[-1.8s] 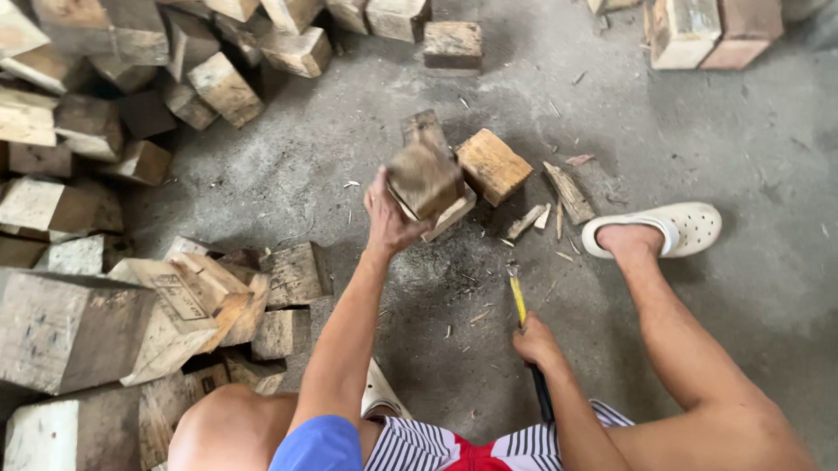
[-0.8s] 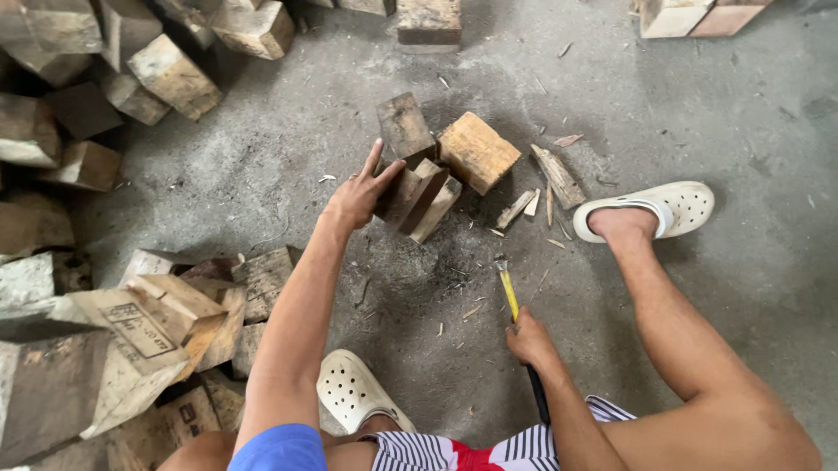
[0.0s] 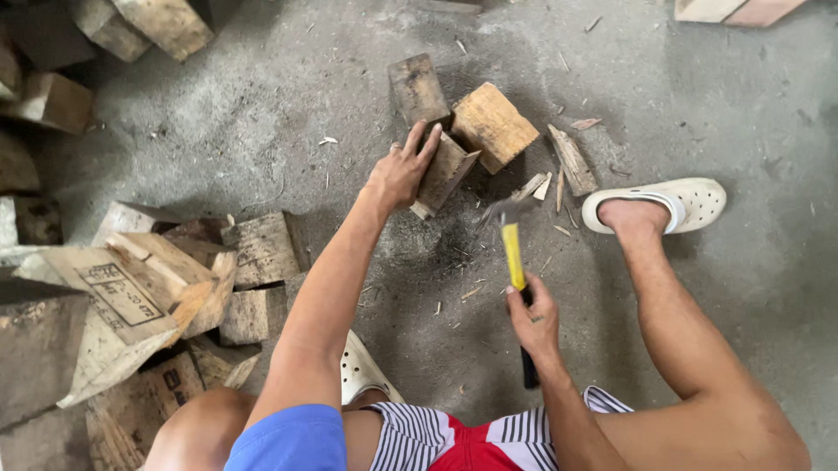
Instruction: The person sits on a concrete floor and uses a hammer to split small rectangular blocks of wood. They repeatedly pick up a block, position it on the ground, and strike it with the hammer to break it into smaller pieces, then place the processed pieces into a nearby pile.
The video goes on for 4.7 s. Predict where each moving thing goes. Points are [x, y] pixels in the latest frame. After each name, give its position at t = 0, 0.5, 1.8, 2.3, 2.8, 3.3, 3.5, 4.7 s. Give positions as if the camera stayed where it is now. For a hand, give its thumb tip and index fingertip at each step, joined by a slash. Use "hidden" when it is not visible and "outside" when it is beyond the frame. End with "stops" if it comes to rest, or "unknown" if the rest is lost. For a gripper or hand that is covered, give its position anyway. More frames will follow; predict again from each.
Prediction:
yellow-handled claw hammer: [515, 266] [473, 224] [483, 222] [682, 289] [495, 204] [715, 275] [669, 280] [726, 261]
weathered wood block with board remnant: [440, 170] [437, 168] [437, 165] [436, 166] [434, 164] [433, 154] [433, 153] [440, 155]
left hand: [405, 183]/[440, 126] [401, 178]/[435, 126] [411, 170]/[445, 127] [409, 168]/[445, 128] [406, 171]/[441, 122] [399, 170]/[423, 111] [399, 164]/[424, 110] [406, 154]/[441, 116]
right hand: [512, 286]/[518, 271] [463, 240]/[466, 243] [468, 228]/[475, 239] [577, 270]/[556, 268] [492, 218]/[494, 231] [587, 241]/[586, 230] [490, 221]/[491, 218] [601, 247]/[586, 242]

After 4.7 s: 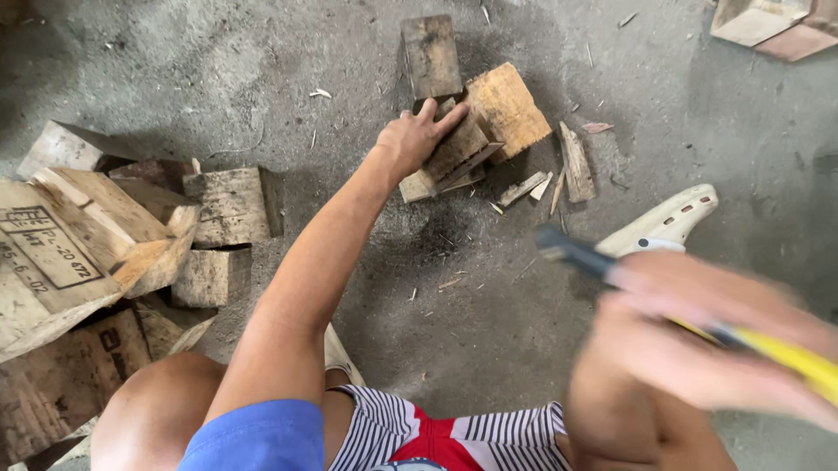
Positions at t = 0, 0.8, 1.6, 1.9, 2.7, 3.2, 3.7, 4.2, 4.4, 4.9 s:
yellow-handled claw hammer: [766, 349] [744, 315] [526, 230] [543, 238] [505, 248] [531, 252] [515, 256] [491, 266] [493, 264] [561, 231]
weathered wood block with board remnant: [457, 147] [451, 154] [463, 175] [454, 178] [446, 179] [448, 166] [424, 188] [468, 158] [475, 149] [465, 147]
left hand: [419, 137]/[466, 104] [419, 137]/[468, 108] [427, 197]/[487, 139] [438, 211]/[442, 123] [415, 230]/[438, 139] [448, 162]/[411, 151] [461, 227]/[447, 137] [467, 130]/[441, 121] [482, 127]/[460, 90] [475, 184]/[456, 101]
right hand: [633, 302]/[614, 289] [674, 319]/[642, 283] [496, 251]/[505, 257] [508, 256]/[520, 259] [476, 271]/[486, 270] [500, 272]/[511, 272] [490, 272]/[499, 266] [477, 285]/[480, 280] [483, 289]/[503, 269] [536, 262]/[553, 245]

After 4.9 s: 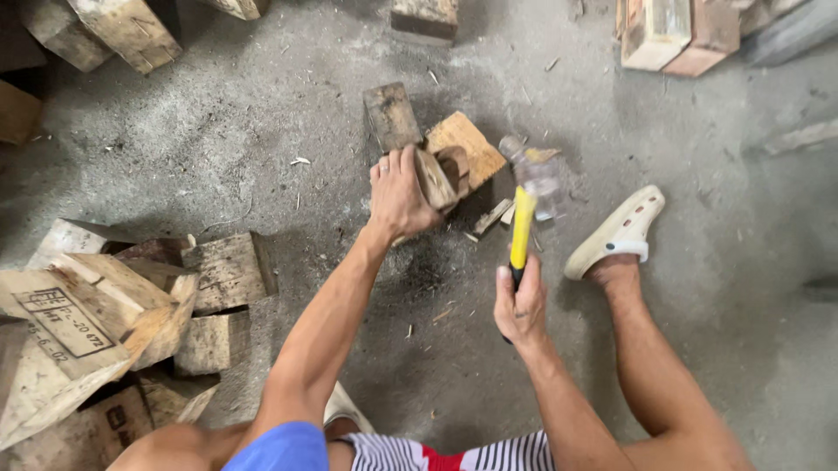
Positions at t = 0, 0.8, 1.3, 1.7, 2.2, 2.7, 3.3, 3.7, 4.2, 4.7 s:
yellow-handled claw hammer: [521, 235] [540, 229] [548, 226] [504, 277] [499, 271] [439, 289] [467, 276] [482, 250] [503, 213] [543, 222]
weathered wood block with board remnant: [427, 181] [438, 185] [421, 184] [393, 204] [384, 186] [388, 186] [396, 193] [394, 190] [404, 202] [373, 201]
left hand: [443, 211]/[411, 143] [445, 220]/[424, 151] [431, 224]/[416, 158] [412, 243]/[354, 182] [408, 214]/[338, 176] [410, 214]/[347, 166] [409, 230]/[360, 169] [400, 226]/[358, 168] [405, 232]/[364, 177] [385, 240]/[335, 181]
right hand: [506, 267]/[518, 249] [575, 231]/[590, 205] [525, 264]/[534, 263] [496, 304]/[502, 302] [484, 299]/[491, 299] [434, 321]/[439, 322] [460, 302]/[466, 307] [571, 269]/[586, 249] [484, 255]/[494, 254] [475, 259]/[491, 250]

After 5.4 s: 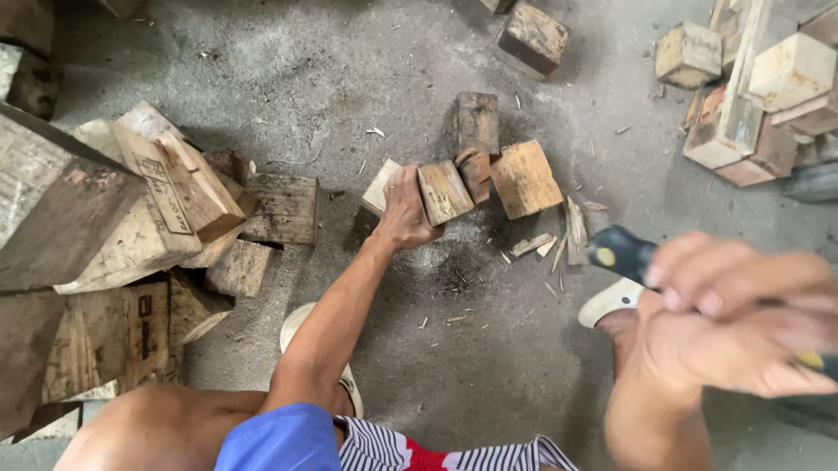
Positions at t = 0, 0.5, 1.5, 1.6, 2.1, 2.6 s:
yellow-handled claw hammer: [746, 314] [573, 223] [602, 224] [701, 248] [510, 229] [485, 264]
weathered wood block with board remnant: [443, 191] [436, 202] [435, 204] [430, 201] [427, 209] [421, 211]
left hand: [439, 227]/[413, 160] [432, 245]/[398, 171] [440, 244]/[396, 176] [439, 242]/[401, 176] [432, 235]/[413, 181] [427, 250]/[410, 184]
right hand: [695, 308]/[675, 276] [534, 260]/[543, 265] [545, 258]/[550, 261] [593, 263]/[583, 270] [495, 262]/[506, 260] [476, 294]/[485, 295]

